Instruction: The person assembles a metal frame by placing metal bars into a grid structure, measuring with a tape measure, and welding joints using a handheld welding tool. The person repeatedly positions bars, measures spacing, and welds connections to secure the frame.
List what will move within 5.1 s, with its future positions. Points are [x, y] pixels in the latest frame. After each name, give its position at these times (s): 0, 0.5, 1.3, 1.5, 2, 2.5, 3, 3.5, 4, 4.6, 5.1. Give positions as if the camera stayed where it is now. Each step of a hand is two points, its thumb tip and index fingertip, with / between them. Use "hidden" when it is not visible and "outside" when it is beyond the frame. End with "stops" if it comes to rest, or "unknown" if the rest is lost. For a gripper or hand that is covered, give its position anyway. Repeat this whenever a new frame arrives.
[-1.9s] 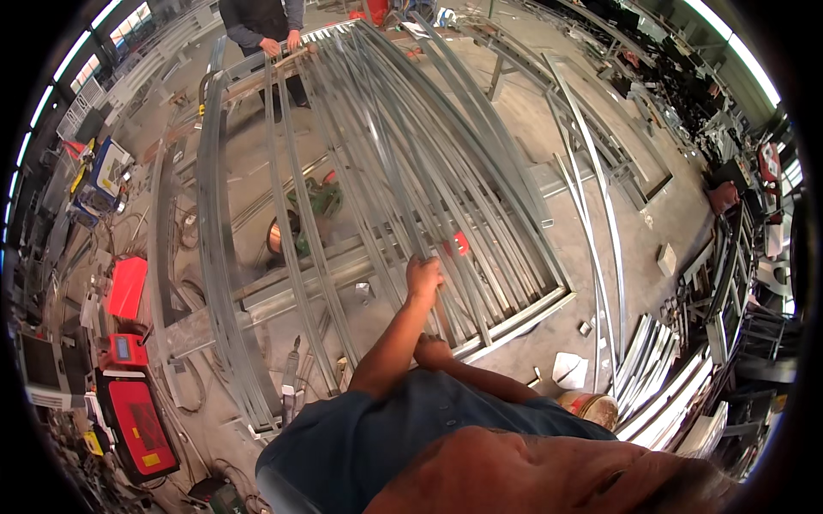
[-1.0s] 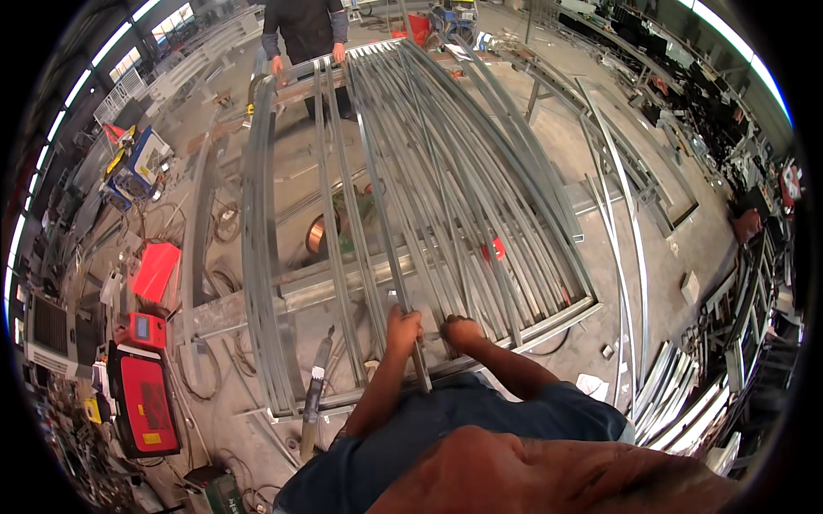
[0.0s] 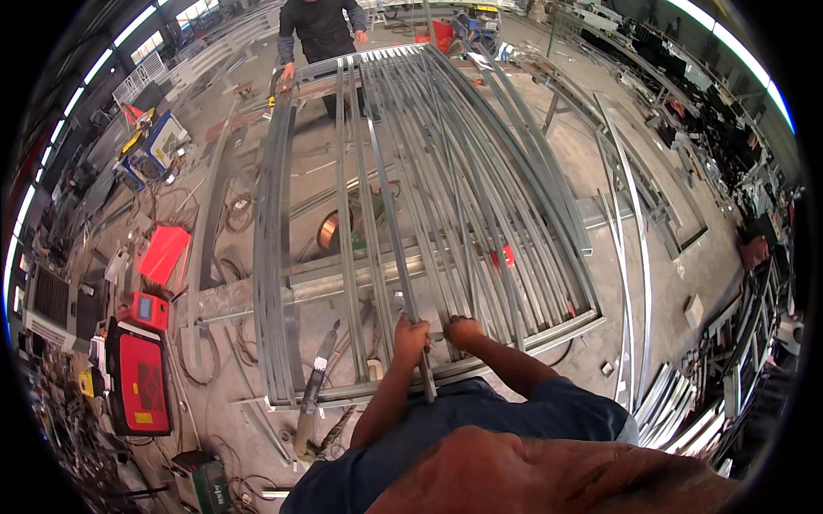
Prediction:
long square steel bar: [385, 193] [384, 191] [402, 259] [403, 270] [399, 280] [386, 224] [384, 216] [398, 260] [391, 236] [389, 224] [390, 223]
left hand: [426, 323]/[419, 322] [417, 307]/[410, 307] [418, 306]/[411, 306] [418, 307]/[409, 305] [407, 310]/[400, 310] [413, 317]/[401, 314] [422, 312]/[402, 305] [427, 343]/[423, 328] [441, 345]/[437, 346] [441, 340]/[439, 338] [442, 341]/[440, 335]
right hand: [449, 334]/[453, 332] [449, 338]/[453, 336] [457, 344]/[456, 342] [454, 342]/[455, 339] [456, 342]/[456, 340] [458, 348]/[458, 347] [453, 341]/[456, 339] [455, 344]/[455, 338] [428, 324]/[453, 295] [409, 322]/[443, 286] [412, 323]/[443, 287]

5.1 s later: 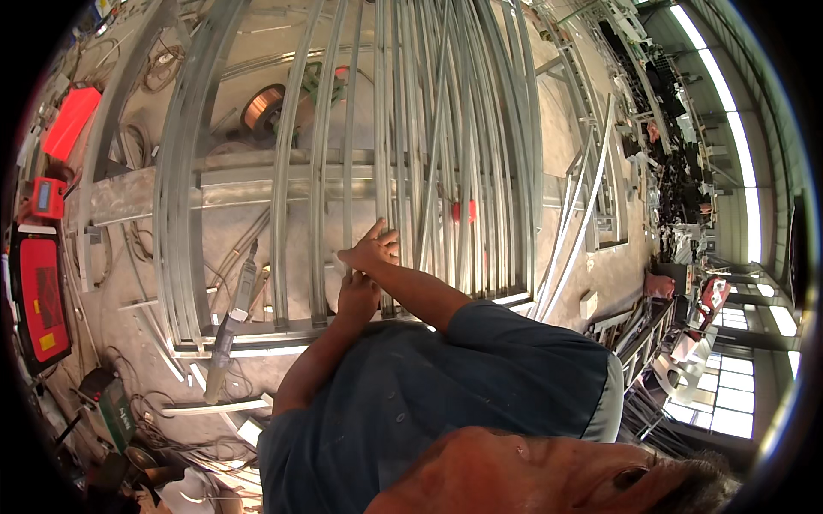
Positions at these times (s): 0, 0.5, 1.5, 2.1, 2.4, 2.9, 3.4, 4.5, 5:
long square steel bar: [348, 128] [357, 128] [362, 198] [366, 193] [366, 200] [363, 181] [360, 195] [354, 214] [357, 212]
left hand: [376, 287]/[375, 280] [376, 288]/[374, 286] [363, 305]/[357, 303] [372, 310]/[358, 309] [359, 311]/[351, 306] [250, 320]/[220, 289] [327, 320]/[316, 300] [368, 306]/[357, 301] [369, 307]/[360, 301]
right hand: [344, 257]/[388, 221] [353, 257]/[389, 221] [360, 248]/[394, 210] [363, 252]/[392, 215] [361, 245]/[389, 208] [356, 241]/[370, 203] [384, 263]/[357, 262] [370, 281]/[363, 283] [372, 280]/[366, 282]

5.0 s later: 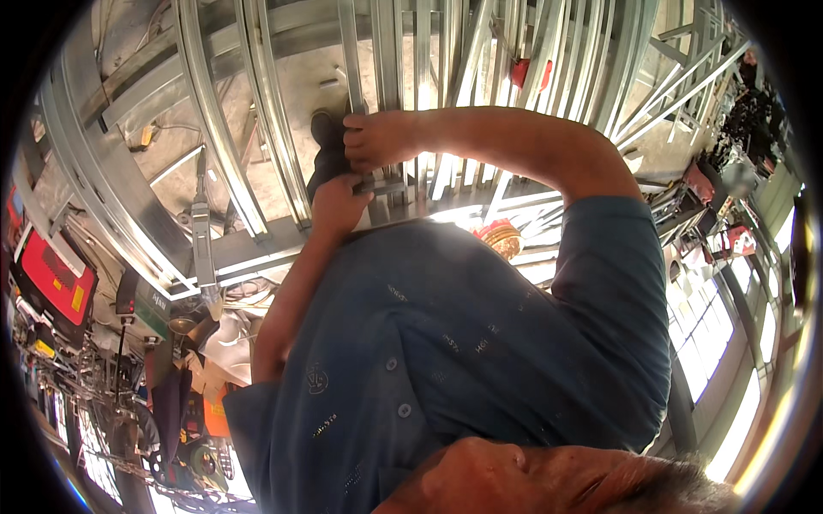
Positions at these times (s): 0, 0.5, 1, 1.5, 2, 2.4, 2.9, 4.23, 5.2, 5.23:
long square steel bar: [348, 51] [348, 54] [340, 19] [318, 107] [318, 107] [318, 107] [318, 107] [318, 107] [362, 54] [363, 53]
flat metal offcut strip: hidden hidden hidden hidden hidden [310, 309] [344, 220] [329, 256] [338, 285] [339, 284]
left hand: [369, 194]/[359, 180] [353, 208]/[348, 194] [339, 204]/[331, 190] [340, 228]/[332, 209] [342, 258]/[335, 242] [370, 250]/[365, 242] [375, 212]/[375, 211] [380, 318]/[365, 315] [356, 290]/[342, 254] [356, 291]/[342, 257]
right hand: [374, 153]/[365, 156] [374, 149]/[362, 155] [372, 148]/[350, 149] [318, 110]/[277, 99] [379, 240]/[373, 220] [414, 103]/[349, 105] [453, 74]/[378, 70] [420, 89]/[358, 95] [395, 115]/[360, 128] [394, 116]/[360, 128]

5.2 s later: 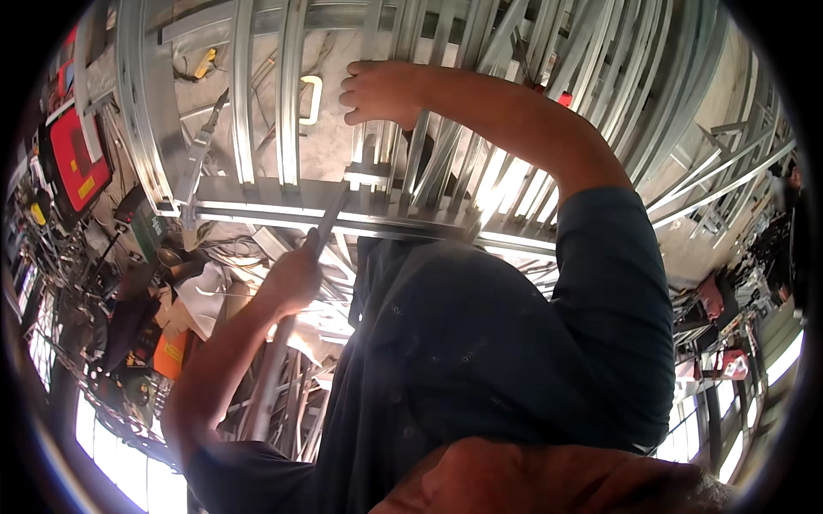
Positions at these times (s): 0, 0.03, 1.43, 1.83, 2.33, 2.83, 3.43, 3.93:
long square steel bar: [369, 32] [370, 32] [368, 28] [366, 7] [376, 3] stops
flat metal offcut strip: [306, 263] [308, 264] [323, 261] hidden hidden hidden hidden hidden
handheld welding gun: [197, 161] [197, 161] [197, 161] [197, 161] [200, 177] [189, 167] [267, 186] [290, 170]
left hand: [308, 264]/[311, 226] [308, 265]/[310, 230] [340, 327]/[335, 329] [343, 285]/[341, 287] [200, 217]/[177, 197] [195, 189]/[186, 168] [245, 205]/[267, 173] [270, 186]/[282, 178]
right hand: [405, 113]/[368, 114] [404, 113]/[368, 114] [411, 109]/[370, 109] [408, 98]/[377, 98] [400, 110]/[371, 85] [356, 104]/[416, 57] [361, 103]/[410, 58] [359, 104]/[407, 60]

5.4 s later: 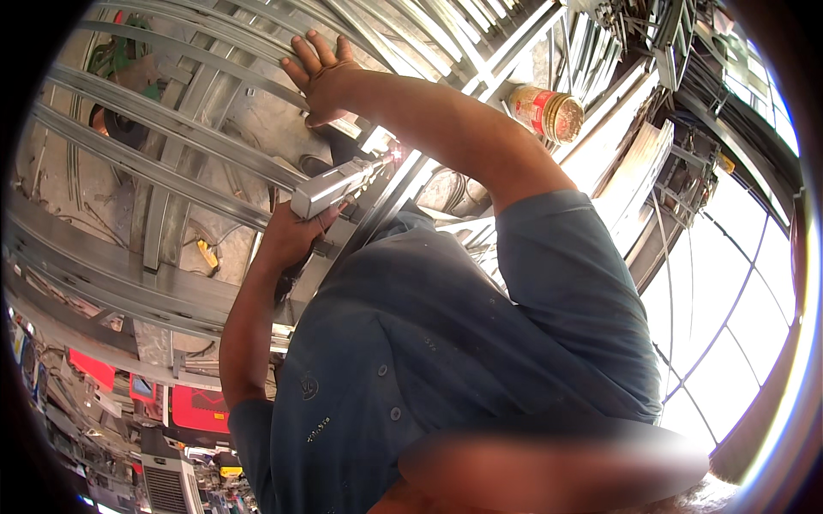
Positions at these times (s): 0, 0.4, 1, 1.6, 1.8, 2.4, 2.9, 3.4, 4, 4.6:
handheld welding gun: [332, 186] [334, 190] [346, 201] [313, 231] [309, 273] [265, 269] [267, 238] [261, 246] [272, 268] [285, 281]
left hand: [337, 211]/[334, 204] [338, 215]/[336, 205] [349, 227]/[335, 202] [321, 265]/[305, 226] [317, 299]/[284, 266] [288, 268]/[261, 279] [293, 251]/[260, 263] [294, 261]/[258, 280] [294, 299]/[259, 317] [339, 235]/[298, 241]

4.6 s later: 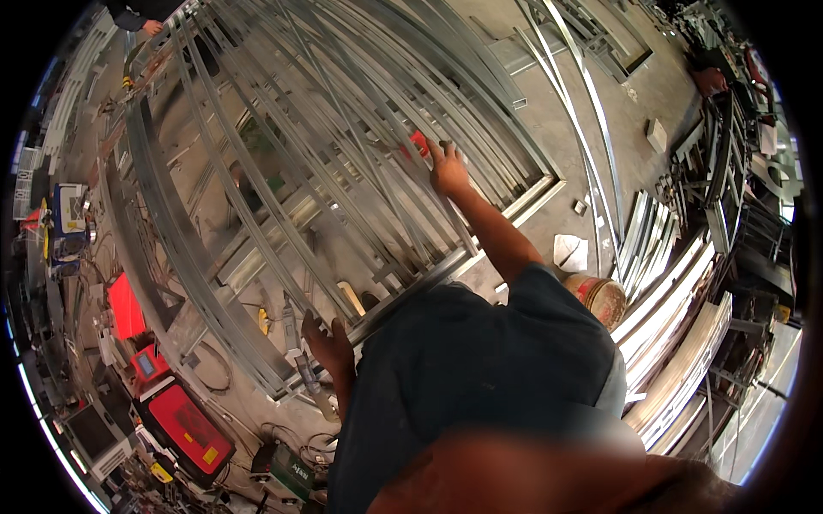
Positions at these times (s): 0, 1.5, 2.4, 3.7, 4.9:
red tape measure: [417, 144] hidden [368, 306] [380, 283] [393, 311]
pair of long steel bars: [366, 103] [366, 103] [393, 152] [455, 96] [488, 135]
left hand: [334, 322]/[307, 311] [412, 284]/[391, 241] [380, 309]/[361, 280] [391, 282]/[378, 259] [395, 315]/[380, 275]
right hand: [434, 167]/[428, 142] [395, 272]/[387, 253] [421, 226]/[438, 204] [508, 177]/[514, 158] [414, 288]/[414, 284]

